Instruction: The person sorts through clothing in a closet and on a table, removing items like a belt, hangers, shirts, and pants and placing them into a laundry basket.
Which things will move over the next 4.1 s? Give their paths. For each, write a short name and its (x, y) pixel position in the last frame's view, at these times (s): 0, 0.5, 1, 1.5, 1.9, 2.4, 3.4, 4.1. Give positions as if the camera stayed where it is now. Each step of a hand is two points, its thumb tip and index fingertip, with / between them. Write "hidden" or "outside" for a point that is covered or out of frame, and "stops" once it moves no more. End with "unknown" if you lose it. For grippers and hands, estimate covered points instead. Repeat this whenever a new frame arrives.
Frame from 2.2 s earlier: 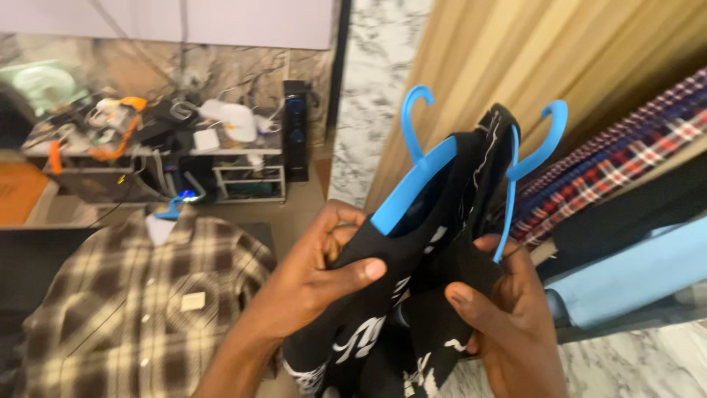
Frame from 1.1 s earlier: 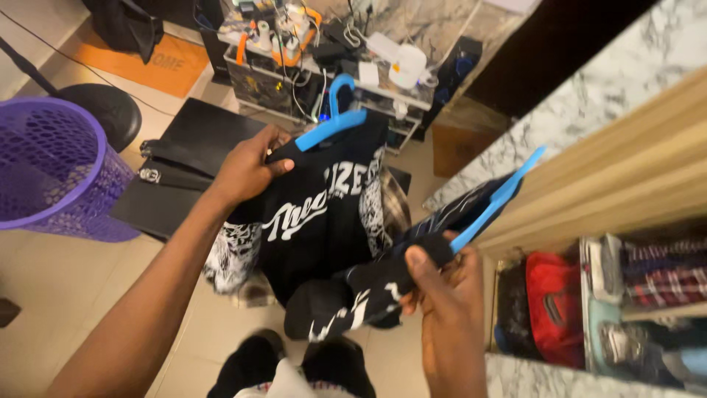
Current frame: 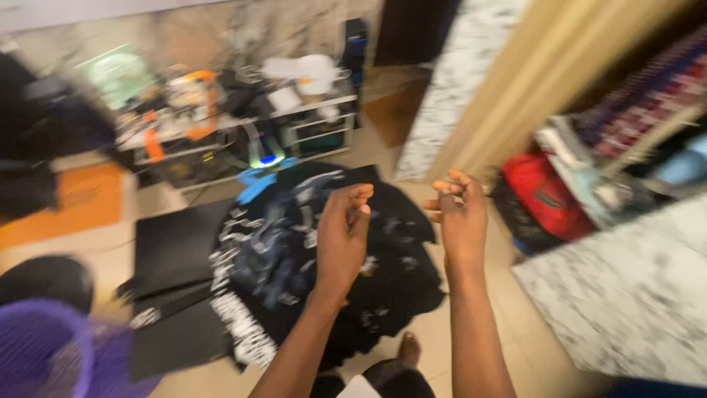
red, white and navy small-check shirt: (635, 88) (635, 88) (635, 88) (635, 88) (635, 88) outside outside (596, 126)
dark blue plaid shirt: (646, 97) (646, 97) (646, 97) (646, 97) (646, 97) outside outside (672, 152)
left hand: (365, 207)/(367, 191) (663, 189)/(671, 176) outside outside outside outside outside outside
right hand: (446, 191)/(452, 174) outside outside outside outside outside outside outside

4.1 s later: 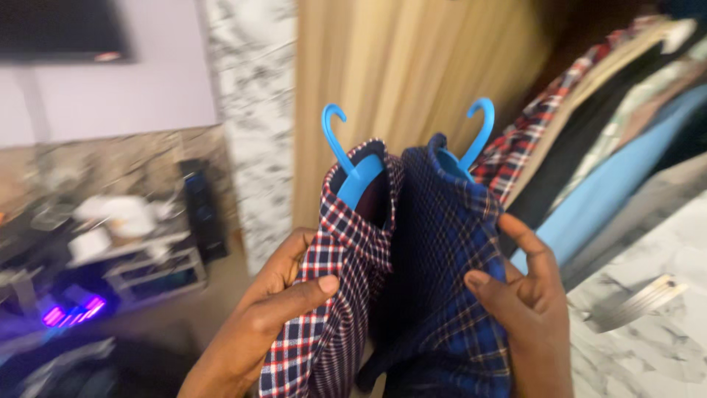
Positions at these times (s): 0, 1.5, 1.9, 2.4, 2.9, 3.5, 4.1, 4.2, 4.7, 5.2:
red, white and navy small-check shirt: (331, 298) outside hidden hidden hidden hidden hidden hidden hidden hidden
dark blue plaid shirt: (447, 287) outside outside stops
red large-plaid shirt: (536, 122) (536, 122) (536, 122) (536, 122) (536, 122) (536, 122) (536, 122) (505, 80) (519, 75) (512, 28)
beige button-up shirt: (558, 127) (558, 127) (558, 127) (558, 127) (558, 127) (558, 127) (558, 127) (558, 127) (542, 90) (534, 44)
left hand: (331, 280)/(342, 243) outside outside outside outside/(363, 363) (427, 158)/(447, 147) (595, 38)/(627, 5) (615, 38)/outside (634, 2)/(636, 4) outside
right hand: (476, 278)/(502, 220) outside outside outside outside/(547, 370) (525, 181)/(555, 146) (613, 38)/outside (629, 35)/outside outside outside

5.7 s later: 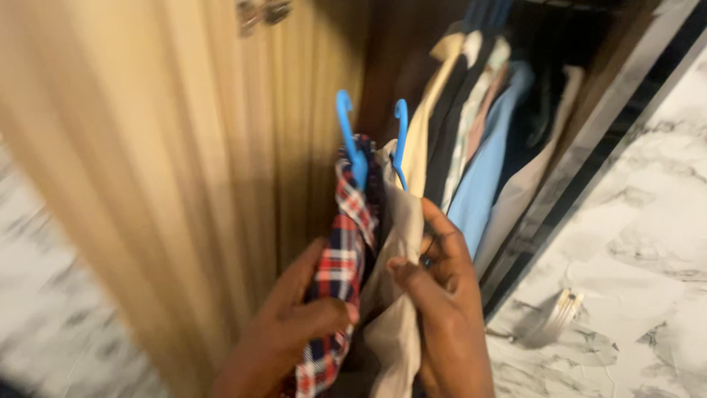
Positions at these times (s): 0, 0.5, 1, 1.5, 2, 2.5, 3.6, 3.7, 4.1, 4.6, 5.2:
red large-plaid shirt: (337, 276) outside outside hidden hidden hidden hidden hidden hidden hidden hidden
beige button-up shirt: (392, 293) outside outside outside outside outside stops
cream collared shirt: (425, 127) (425, 127) (425, 127) (425, 127) (425, 127) (425, 127) (425, 127) (425, 127) (425, 127) (425, 127) (398, 164)
black jersey with white collar: (444, 138) (444, 138) (444, 138) (444, 138) (444, 138) (444, 138) (444, 138) (444, 138) (444, 138) (444, 138) (437, 190)
left hand: (337, 308)/(329, 243) outside unknown
right hand: (404, 266)/(420, 204) outside outside unknown

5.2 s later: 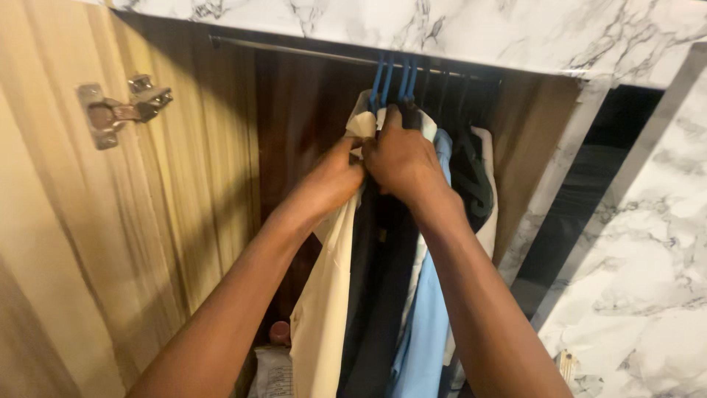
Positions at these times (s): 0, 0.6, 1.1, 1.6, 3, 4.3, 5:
cream collared shirt: (326, 276) (317, 337) outside hidden hidden hidden hidden
black jersey with white collar: (370, 287) (365, 330) outside outside hidden hidden hidden
left hand: (365, 163)/(360, 140) (373, 210)/(359, 159) unknown
right hand: (367, 139)/(394, 108) (385, 185)/(395, 147) outside outside unknown

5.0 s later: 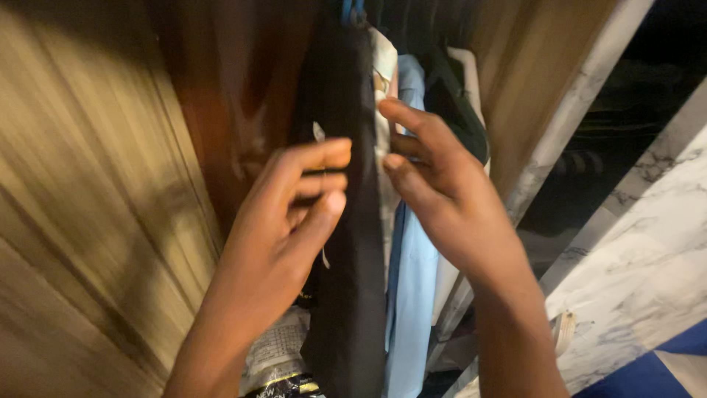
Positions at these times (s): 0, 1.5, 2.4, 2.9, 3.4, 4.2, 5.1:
bunch of black, patterned and pink shirts on hangers: (348, 232) (310, 174) (366, 227) (365, 235) (349, 225) (326, 240) (311, 243)
light blue jersey with black lettering: (412, 265) (412, 265) (412, 265) (401, 109) (399, 113) (291, 106) (280, 143)
left hand: (336, 202)/(341, 155) (335, 41)/(342, 51) (370, 125)/(389, 113) (429, 1)/outside outside (381, 91)/(378, 80) (361, 159)/(358, 123)
right hand: (387, 165)/(380, 106) (340, 46)/(379, 17) (390, 173)/(407, 136) (398, 199)/(411, 158) (382, 208)/(392, 168) (389, 241)/(383, 201) (369, 225)/(387, 183)

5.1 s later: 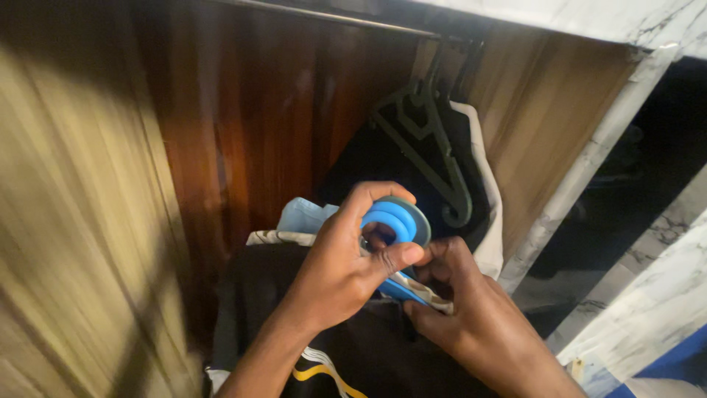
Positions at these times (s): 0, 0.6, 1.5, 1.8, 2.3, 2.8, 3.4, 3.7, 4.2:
bunch of black, patterned and pink shirts on hangers: (342, 337) (330, 360) outside outside hidden hidden hidden hidden hidden
light blue jersey with black lettering: (307, 219) (268, 254) (272, 275) (251, 380) outside hidden hidden hidden hidden
left hand: (421, 251)/(408, 200) (371, 261)/(357, 218) outside/(267, 394) outside unknown
right hand: (410, 310)/(427, 255) (456, 335)/(434, 261) (381, 397)/(362, 323) outside unknown

